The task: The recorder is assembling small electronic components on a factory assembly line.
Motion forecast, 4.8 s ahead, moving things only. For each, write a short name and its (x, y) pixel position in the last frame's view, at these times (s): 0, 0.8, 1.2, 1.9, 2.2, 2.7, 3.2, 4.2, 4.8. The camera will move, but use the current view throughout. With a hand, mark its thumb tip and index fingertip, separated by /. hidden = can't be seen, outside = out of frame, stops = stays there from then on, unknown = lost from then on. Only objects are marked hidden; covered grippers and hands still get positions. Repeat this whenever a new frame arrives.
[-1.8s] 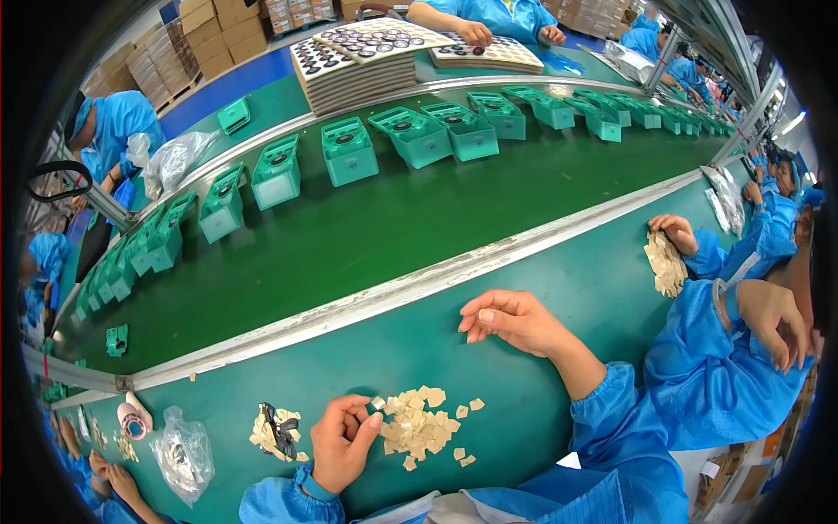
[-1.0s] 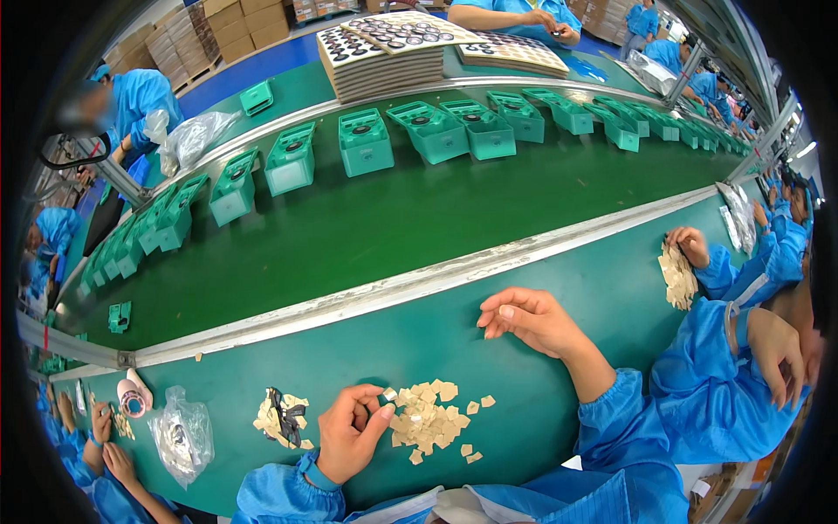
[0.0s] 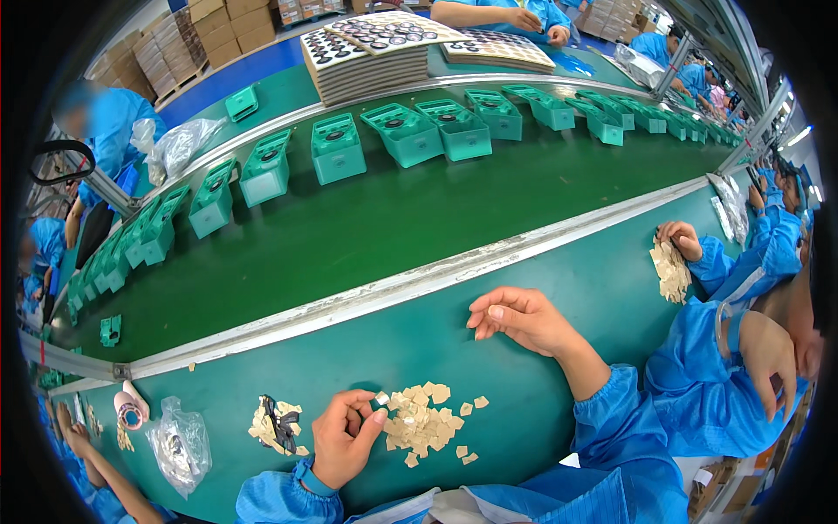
left hand: (376, 415)/(366, 397) (378, 414)/(364, 397) (379, 413)/(367, 395) (368, 384)/(358, 375) (372, 389)/(364, 379) (375, 390)/(367, 378) (376, 389)/(368, 379) (378, 386)/(371, 375) (383, 387)/(374, 374)
right hand: (492, 310)/(472, 308) (489, 310)/(470, 309) (486, 313)/(470, 310) (478, 339)/(470, 335) stops

